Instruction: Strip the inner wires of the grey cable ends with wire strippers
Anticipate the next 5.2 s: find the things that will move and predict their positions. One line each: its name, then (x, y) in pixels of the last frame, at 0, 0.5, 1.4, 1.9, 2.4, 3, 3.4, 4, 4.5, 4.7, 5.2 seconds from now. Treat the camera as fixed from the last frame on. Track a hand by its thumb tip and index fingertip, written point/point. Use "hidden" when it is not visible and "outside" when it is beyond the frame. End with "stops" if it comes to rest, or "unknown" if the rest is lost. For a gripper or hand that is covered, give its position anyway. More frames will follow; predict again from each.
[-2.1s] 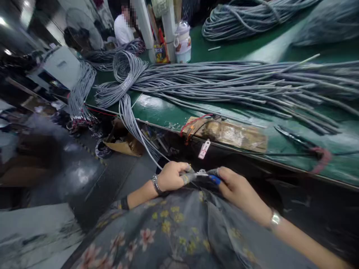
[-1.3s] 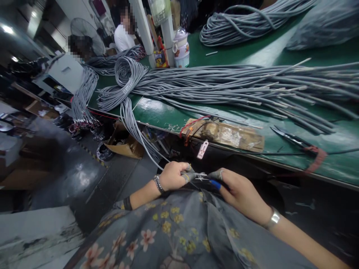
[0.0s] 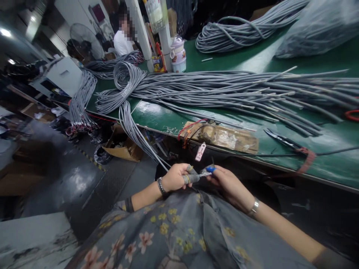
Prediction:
grey cable: (163, 165) (164, 165) (161, 166) (162, 166) (162, 165) (163, 165) (161, 165) (162, 161) (163, 162) (159, 159) (157, 157)
left hand: (204, 179)/(194, 177) (206, 189)/(198, 184) (200, 177)/(192, 176) (197, 179)/(195, 176) (202, 180)/(194, 177) (203, 192)/(197, 187) (195, 176)/(189, 175) (198, 188)/(195, 186) (198, 187)/(195, 185) (191, 184)/(191, 181) (192, 165)/(190, 161)
right hand: (205, 166)/(208, 176) (198, 175)/(208, 183) (199, 174)/(197, 165) (200, 174)/(205, 179) (206, 169)/(210, 173) (201, 184)/(204, 183) (202, 180)/(196, 166) (199, 173)/(207, 181) (194, 177)/(204, 184) (208, 157)/(215, 172) (203, 147)/(205, 158)

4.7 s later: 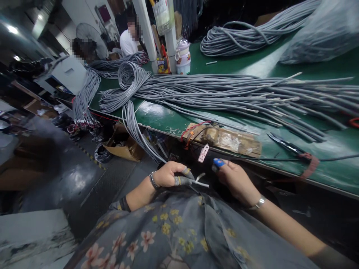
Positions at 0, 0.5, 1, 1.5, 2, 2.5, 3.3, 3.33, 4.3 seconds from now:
grey cable: (162, 159) (159, 157) (162, 158) (163, 158) (161, 159) (162, 157) (161, 161) (161, 162) (158, 167)
left hand: (193, 185)/(192, 182) (195, 166)/(192, 162) (200, 169)/(196, 166) (199, 174)/(195, 170) (196, 177)/(192, 173) (197, 166)/(196, 165) (193, 181)/(191, 179) (193, 181)/(191, 180) (193, 180)/(195, 176)
right hand: (211, 159)/(217, 174) (206, 149)/(208, 160) (204, 146)/(200, 155) (213, 146)/(209, 159) (207, 146)/(201, 159) (209, 145)/(199, 156) (212, 157)/(202, 172) (210, 159)/(202, 174) (214, 178)/(217, 181)

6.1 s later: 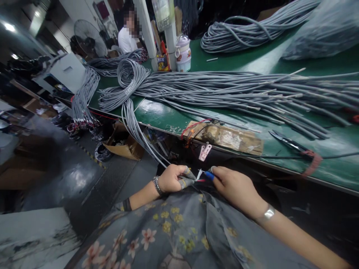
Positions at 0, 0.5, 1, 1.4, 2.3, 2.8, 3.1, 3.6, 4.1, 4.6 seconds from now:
black-handled wire cutters: (291, 143) (291, 143) (291, 143) (291, 143) (298, 142) (250, 166) (220, 182) (216, 182) (212, 179) (214, 176)
left hand: (195, 184)/(193, 182) (195, 179)/(193, 180) (192, 174)/(195, 173) (192, 178)/(194, 176) (200, 174)/(196, 177) (200, 177)/(196, 177) (198, 178)/(199, 176) (197, 176)/(198, 175) (199, 177)/(195, 177) (200, 176)/(195, 176)
right hand: (212, 175)/(211, 179) (210, 173)/(210, 178) (208, 180)/(213, 189) (205, 178)/(213, 186) (297, 144)/(309, 155) unknown

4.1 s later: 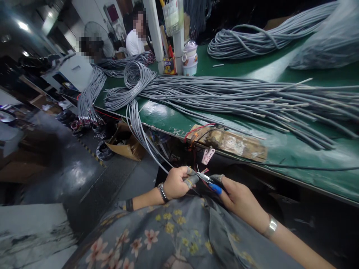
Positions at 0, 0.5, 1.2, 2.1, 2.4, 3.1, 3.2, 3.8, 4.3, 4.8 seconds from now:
black-handled wire cutters: (214, 183) (216, 180) (217, 172) (214, 174) (213, 175) stops
left hand: (201, 180)/(197, 180) (202, 180)/(197, 179) (208, 182)/(199, 175) (196, 166)/(191, 170) (196, 167)/(190, 171) stops
right hand: (213, 186)/(211, 188) (212, 179)/(212, 185) (206, 172)/(207, 176) (212, 175)/(206, 172) (213, 178)/(212, 177) (212, 178)/(209, 175) (212, 178)/(209, 173) (216, 179)/(212, 172) (213, 179)/(210, 175) (212, 178)/(210, 176)

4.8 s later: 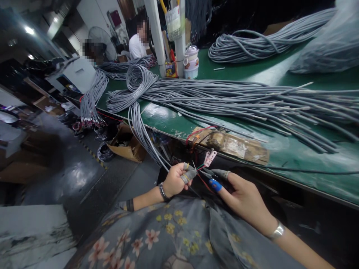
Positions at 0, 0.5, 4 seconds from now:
black-handled wire cutters: (214, 179) (213, 184) (309, 155)
left hand: (199, 170)/(192, 175) (201, 174)/(193, 177) (193, 199)/(190, 188)
right hand: (214, 180)/(212, 179) (211, 184)/(206, 179) (246, 180)/(246, 181)

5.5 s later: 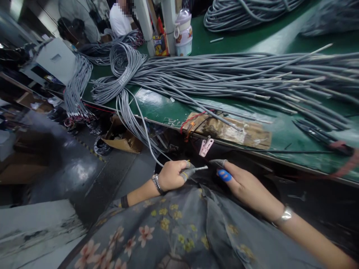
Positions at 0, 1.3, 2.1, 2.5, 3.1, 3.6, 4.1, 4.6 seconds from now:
grey cable: (156, 160) (153, 157) (158, 159) (160, 158) (160, 159) (169, 159) (168, 158) (165, 159)
left hand: (192, 172)/(193, 172) (189, 164)/(184, 166) (196, 174)/(188, 174) (197, 175)/(193, 176) (195, 175)/(192, 175) (209, 177)/(206, 174) (215, 177)/(205, 175) (209, 174)/(198, 174)
right hand: (217, 167)/(215, 174) (213, 183)/(213, 187) (215, 172)/(215, 177) (209, 175)/(210, 178) (212, 175)/(213, 176) (212, 179)/(215, 174) (210, 173)/(213, 174) (215, 169)/(216, 160)

